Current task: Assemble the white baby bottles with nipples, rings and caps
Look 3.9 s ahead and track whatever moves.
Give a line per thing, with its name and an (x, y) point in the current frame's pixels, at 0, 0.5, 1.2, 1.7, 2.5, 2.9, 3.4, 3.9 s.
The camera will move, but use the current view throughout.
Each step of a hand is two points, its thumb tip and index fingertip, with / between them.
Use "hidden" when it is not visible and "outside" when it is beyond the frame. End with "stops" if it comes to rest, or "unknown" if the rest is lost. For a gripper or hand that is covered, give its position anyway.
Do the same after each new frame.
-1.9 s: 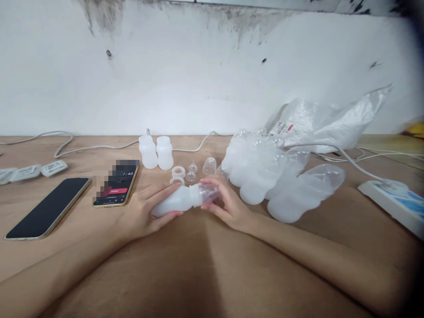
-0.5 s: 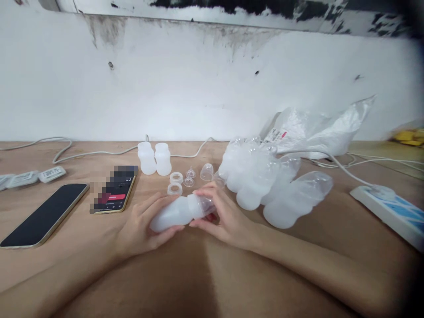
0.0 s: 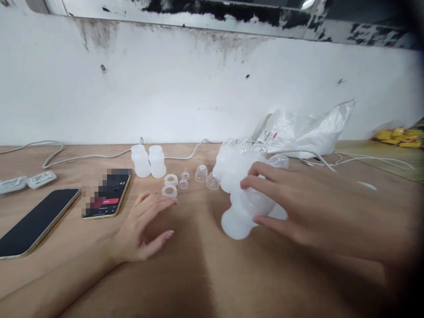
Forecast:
white baby bottle with clear cap: (248, 209) (260, 206) (265, 206) stops
left hand: (167, 227)/(178, 204) (167, 229)/(178, 207) (167, 229)/(178, 208) (177, 248)/(190, 211) unknown
right hand: (253, 213)/(249, 193) (269, 208)/(272, 185) (274, 209)/(278, 186) (195, 239)/(186, 204) (187, 235)/(184, 206) stops

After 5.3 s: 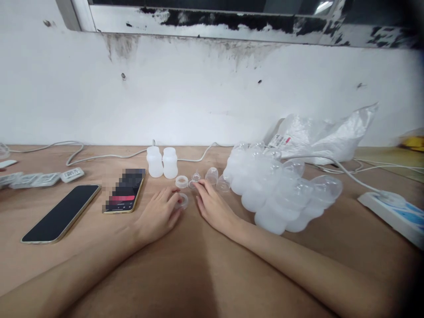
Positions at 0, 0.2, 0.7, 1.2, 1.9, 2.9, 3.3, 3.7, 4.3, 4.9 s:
white screw ring: (182, 201) (182, 201) (183, 197) (189, 199) (186, 198) (187, 211) (188, 213) (188, 213) (185, 213) (184, 214)
clear silicone nipple: (194, 186) (195, 191) (199, 210) (199, 214) (187, 206) (191, 207) (193, 213) stops
left hand: (180, 207)/(182, 203) (179, 206)/(182, 202) (180, 202)/(180, 201) (185, 196)/(186, 201) (190, 203)/(189, 201) (187, 206)/(187, 204) (189, 213)/(194, 206) (193, 222)/(196, 207) (190, 222)/(193, 206) (188, 224)/(193, 207)
right hand: (200, 196)/(191, 184) (198, 198)/(194, 188) (201, 219)/(194, 207) (203, 210)/(201, 207) (193, 212)/(189, 206) (196, 209)/(189, 202) (194, 213)/(194, 219) (196, 214)/(201, 224) (198, 214)/(204, 223) (200, 213)/(206, 223)

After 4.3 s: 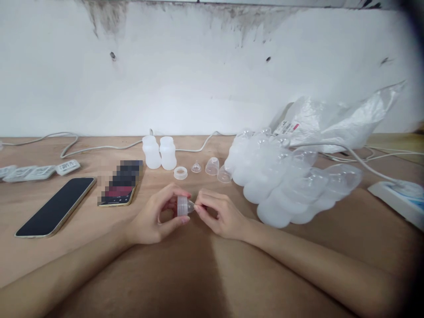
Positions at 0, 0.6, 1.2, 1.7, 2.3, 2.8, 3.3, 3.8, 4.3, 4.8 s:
white screw ring: (182, 207) (181, 208) (183, 200) (187, 204) (195, 188) (197, 186) (202, 192) (203, 199) (206, 190) (204, 188)
clear silicone nipple: (190, 207) (191, 208) (192, 200) (196, 204) (197, 188) (199, 186) (205, 192) (209, 199) (215, 191) (213, 188)
white baby bottle body: (168, 153) (168, 153) (168, 153) (168, 153) (168, 153) (169, 152) (177, 190) (178, 197) (180, 193) (179, 194)
left hand: (187, 216)/(191, 199) (186, 218)/(191, 200) (186, 212)/(187, 192) (191, 214)/(192, 197) (178, 179)/(180, 155) (177, 149)/(164, 140) (188, 196)/(187, 177) (188, 208)/(181, 186) (177, 202)/(178, 180) (181, 203)/(185, 181)
right hand: (197, 207)/(203, 217) (198, 206)/(205, 216) (189, 218)/(188, 193) (189, 214)/(190, 196) (195, 200)/(195, 180) (197, 198)/(200, 179) (201, 204)/(204, 182) (202, 212)/(203, 188) (205, 202)/(205, 181) (206, 198)/(203, 179)

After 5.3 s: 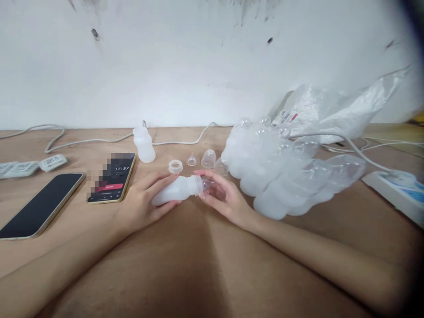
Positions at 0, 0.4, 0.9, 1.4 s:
right hand: (201, 194)/(194, 174) (198, 196)/(192, 177) (205, 184)/(204, 206) (197, 205)/(190, 206)

